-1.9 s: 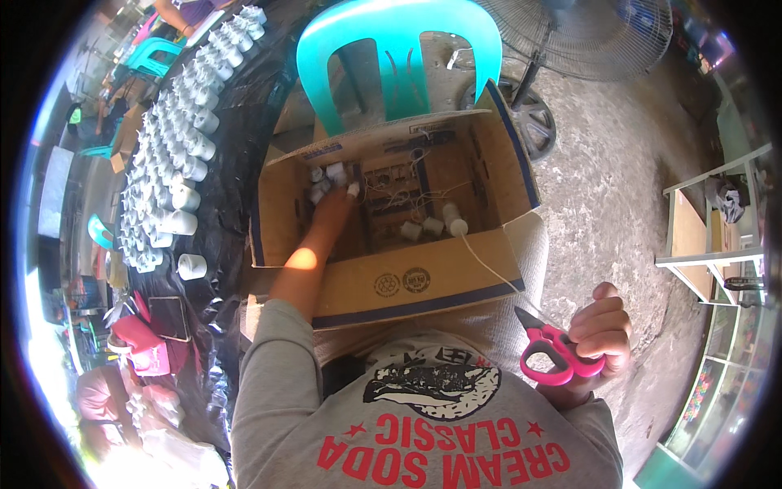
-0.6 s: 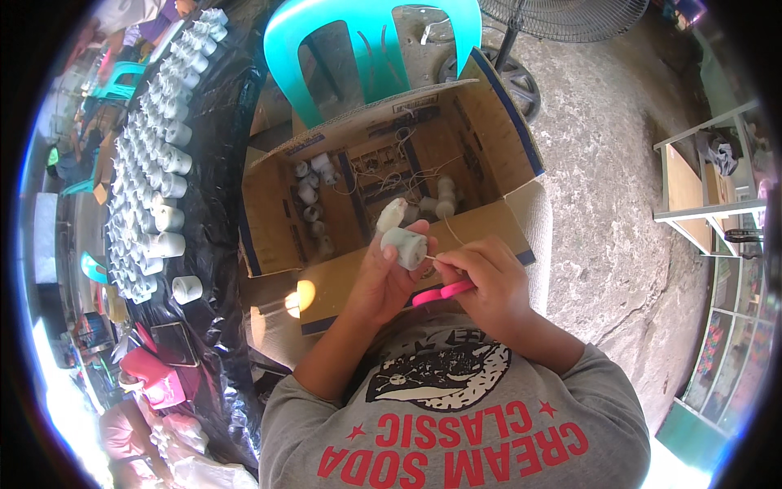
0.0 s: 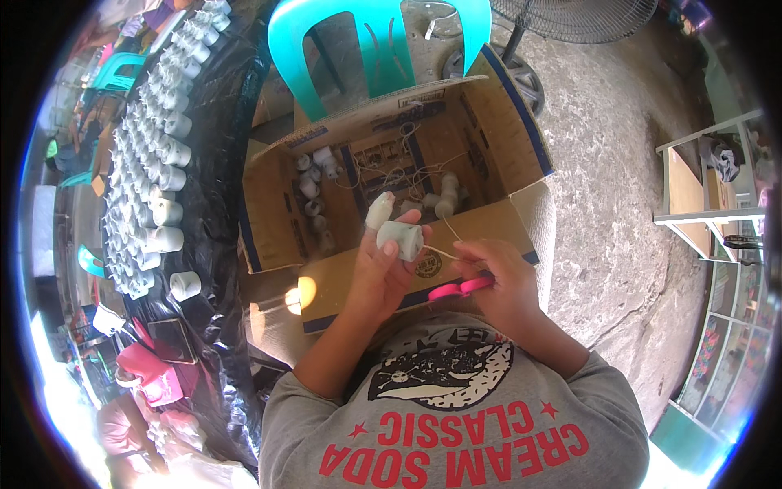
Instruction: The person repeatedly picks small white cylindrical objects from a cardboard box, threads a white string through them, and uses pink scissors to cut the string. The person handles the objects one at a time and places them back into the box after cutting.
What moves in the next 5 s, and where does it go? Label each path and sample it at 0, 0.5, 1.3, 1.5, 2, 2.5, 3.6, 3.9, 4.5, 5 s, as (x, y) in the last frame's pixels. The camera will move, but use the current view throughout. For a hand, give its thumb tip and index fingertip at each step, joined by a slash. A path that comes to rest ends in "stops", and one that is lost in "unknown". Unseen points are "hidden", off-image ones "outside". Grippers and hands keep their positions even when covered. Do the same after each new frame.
pink-handled scissors: (462, 287) (463, 284) (460, 284) (454, 288) (516, 334) (550, 349) (455, 277) (443, 263) (434, 261) (440, 263)
white string: (440, 252) (449, 254) (453, 251) (455, 254) (462, 265) (504, 257) (431, 238) (427, 228) stops
small white cylinder: (400, 240) (415, 248) (432, 248) (437, 255) (417, 227) (445, 211) (428, 203) stops
small white cylinder: hidden hidden hidden hidden hidden hidden (395, 201) (402, 220) (405, 217) (409, 220)
left hand: (389, 242)/(387, 198) (424, 260)/(389, 202) (447, 261)/(406, 201) (453, 274)/(424, 212) (416, 245)/(406, 202) (321, 196)/(323, 189) (388, 204)/(395, 180) (380, 218)/(386, 178) (387, 211)/(392, 182) (402, 224)/(395, 184)
right hand: (458, 269)/(459, 245) (462, 269)/(470, 227) (460, 271)/(458, 245) (457, 274)/(446, 254) (525, 326)/(546, 307) (581, 328)/(567, 320) (463, 255)/(444, 244) (458, 242)/(442, 225) (436, 240)/(433, 222) (436, 241)/(439, 221)

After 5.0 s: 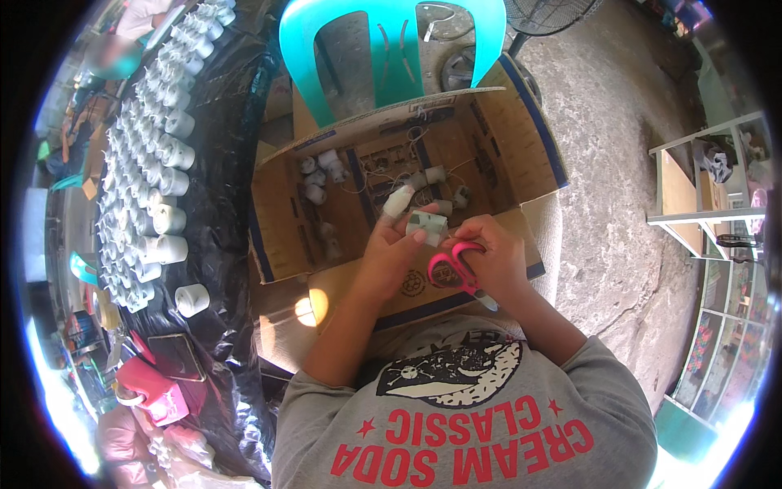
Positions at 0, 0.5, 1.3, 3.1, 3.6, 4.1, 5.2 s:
pink-handled scissors: (459, 270) (462, 273) (460, 272) hidden hidden (749, 293) (545, 253)
white string: (446, 232) (446, 232) (455, 236) hidden hidden (532, 268) (468, 253)
small white cylinder: (426, 227) (420, 223) (426, 228) (447, 106) (490, 145) hidden hidden
left hand: (422, 232)/(410, 190) (414, 225)/(406, 190) (426, 235)/(407, 190) (473, 127)/(442, 80) (497, 162)/(486, 131) (524, 200)/(532, 165) (533, 224)/(525, 212)

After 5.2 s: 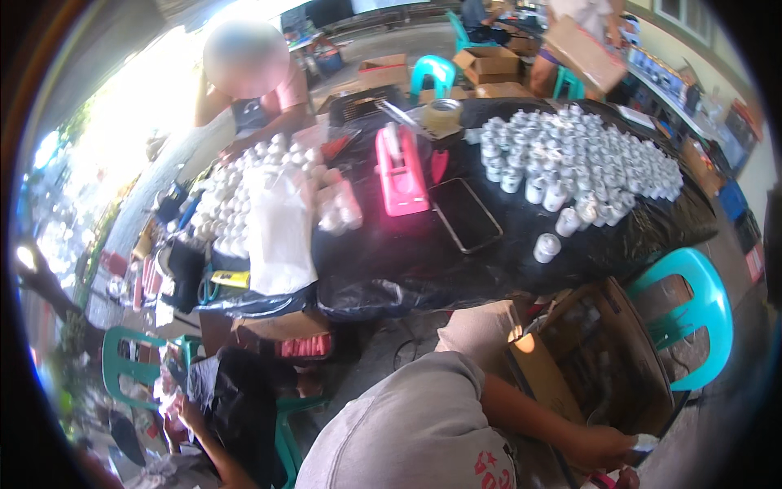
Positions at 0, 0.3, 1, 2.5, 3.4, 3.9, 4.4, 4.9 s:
pink-handled scissors: (601, 478) outside (600, 458) (588, 434) (587, 436) (586, 444) stops
white string: (595, 434) (593, 423) (607, 410) (623, 418) (622, 417) (600, 418) (595, 417) (595, 428)
left hand: (621, 459)/(624, 452) (598, 475)/(629, 451) (566, 346)/(566, 339) (614, 375)/(613, 394) (612, 387)/(613, 384) (611, 372)/(614, 375) (616, 373)/(621, 366) (617, 401)/(620, 371)
right hand: (618, 485)/(628, 466) outside (601, 452)/(614, 442) (592, 426)/(602, 425) (592, 428)/(602, 426) (589, 433)/(606, 427) stops

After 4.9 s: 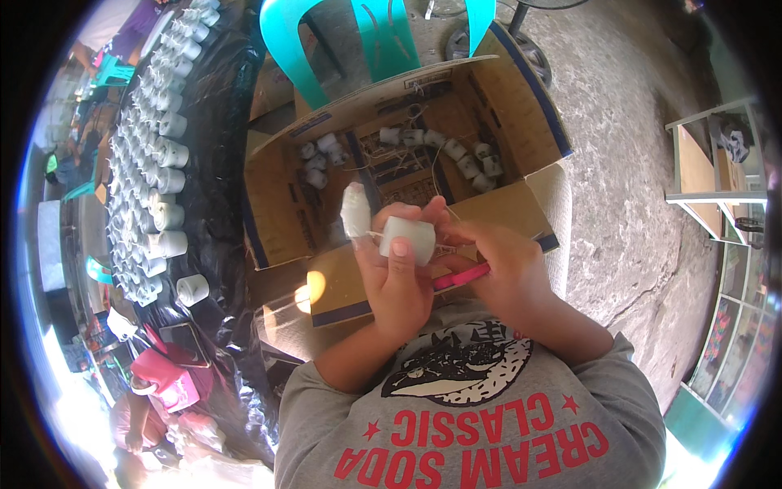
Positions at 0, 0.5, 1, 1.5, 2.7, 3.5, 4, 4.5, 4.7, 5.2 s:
pink-handled scissors: (461, 278) (486, 278) (508, 294) (553, 295) (447, 242) (446, 263) (450, 265) (447, 264) (452, 265) (454, 260)
white string: (445, 248) (470, 253) (499, 258) (524, 234) (427, 216) (431, 226) (434, 224) (444, 170) (439, 232) (440, 226)
small white cylinder: (408, 240) (454, 246) (491, 249) (483, 210) hidden hidden hidden hidden hidden hidden
left hand: (392, 241)/(364, 189) (480, 260)/(453, 199) (501, 272)/(516, 215) (341, 201)/(331, 196) (376, 202)/(394, 174) (385, 214)/(370, 176) (394, 217)/(375, 179) (392, 212)/(393, 186) (389, 206)/(401, 189) (401, 215)/(388, 182)
right hand: (453, 262)/(449, 232) (475, 252)/(470, 229) (492, 262)/(499, 248) (563, 259)/(560, 248) (449, 227)/(436, 210) (440, 244)/(442, 229) (442, 248)/(449, 231) (441, 249)/(441, 227) (445, 248)/(446, 224) (446, 241)/(449, 225)

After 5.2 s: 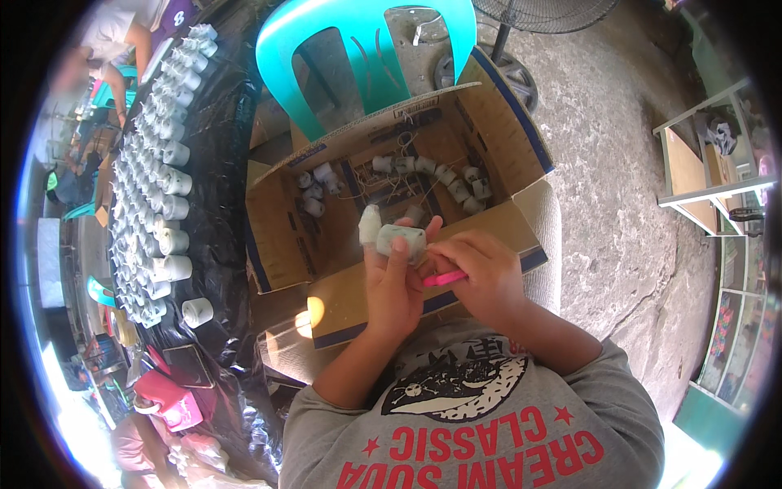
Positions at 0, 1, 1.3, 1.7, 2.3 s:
white string: (430, 248) (425, 248) (429, 243) (415, 203) (414, 202)
left hand: (394, 239)/(381, 209) (376, 237)/(379, 207) (405, 247)/(376, 205) (420, 255)/(380, 205) (426, 258)/(376, 207)

